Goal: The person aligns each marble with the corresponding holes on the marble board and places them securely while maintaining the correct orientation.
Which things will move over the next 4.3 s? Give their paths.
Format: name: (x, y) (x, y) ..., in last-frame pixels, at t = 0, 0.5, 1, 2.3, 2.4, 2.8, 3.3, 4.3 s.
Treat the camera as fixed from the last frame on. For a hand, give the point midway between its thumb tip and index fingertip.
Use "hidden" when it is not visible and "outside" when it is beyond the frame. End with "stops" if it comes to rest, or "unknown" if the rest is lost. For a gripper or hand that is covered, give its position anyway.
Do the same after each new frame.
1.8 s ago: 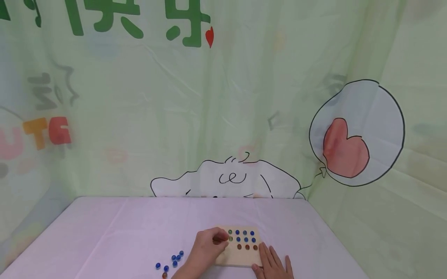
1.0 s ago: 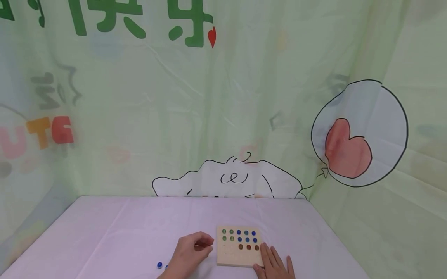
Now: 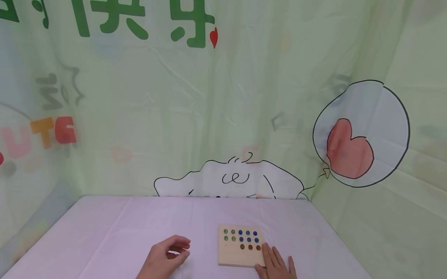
left hand: (201, 247) (190, 252) (183, 263) (185, 273) (185, 273) (185, 273) (185, 272) (185, 269)

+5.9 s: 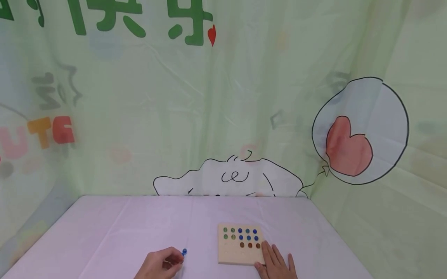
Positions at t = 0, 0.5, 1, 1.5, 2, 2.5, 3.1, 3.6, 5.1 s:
amber glass marble: (181, 262) (188, 257) (198, 252) (207, 249) (213, 247) (220, 243) (225, 241) (230, 240) (233, 244)
left hand: (194, 262) (201, 256) (210, 252) (221, 248) (226, 247) (233, 242) (237, 240) (242, 240) (246, 242)

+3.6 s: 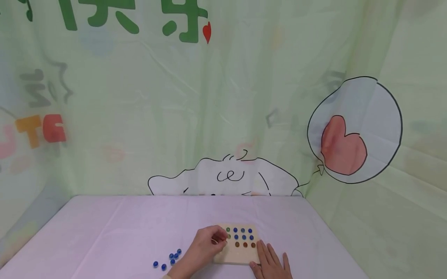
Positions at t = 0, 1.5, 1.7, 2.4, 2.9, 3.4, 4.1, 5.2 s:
left hand: (237, 239) (241, 241) (241, 242) (237, 241) (233, 240) (224, 242) (208, 243) (185, 244)

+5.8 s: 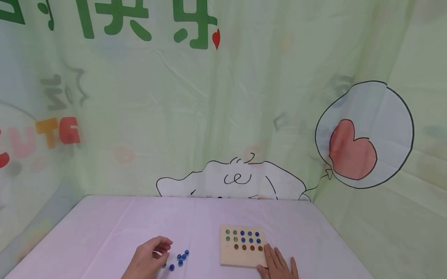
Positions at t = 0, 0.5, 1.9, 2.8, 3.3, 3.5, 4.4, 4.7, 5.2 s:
blue glass marble: (164, 264) hidden (164, 260) (172, 255) (181, 250) (185, 247) (199, 243) (205, 243) (212, 243)
left hand: (183, 248) (179, 257) (179, 259) (185, 253) (194, 249) (198, 246) (211, 242) (217, 242) (225, 242)

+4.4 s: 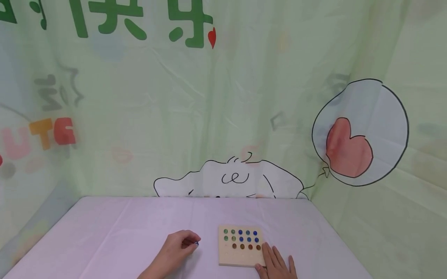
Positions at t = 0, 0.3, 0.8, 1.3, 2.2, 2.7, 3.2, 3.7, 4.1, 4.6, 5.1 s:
blue glass marble: (197, 243) (202, 243) (210, 243) (218, 244) (224, 244) stops
left hand: (209, 242) (215, 242) (223, 242) (230, 242) (235, 242) (238, 242) (236, 242) (234, 238) (231, 237) (219, 238) (210, 239)

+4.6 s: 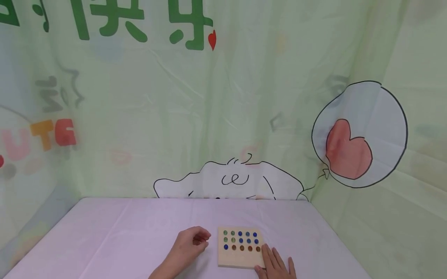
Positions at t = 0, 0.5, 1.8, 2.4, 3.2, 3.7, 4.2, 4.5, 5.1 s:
blue glass marble: (169, 269) (169, 269) (169, 269) (169, 269) (169, 268) (169, 266) (169, 261) (171, 258) (183, 251)
left hand: (219, 239) (209, 240) (186, 251) (183, 261) (183, 266) (184, 265) (183, 261) (185, 256) (195, 249)

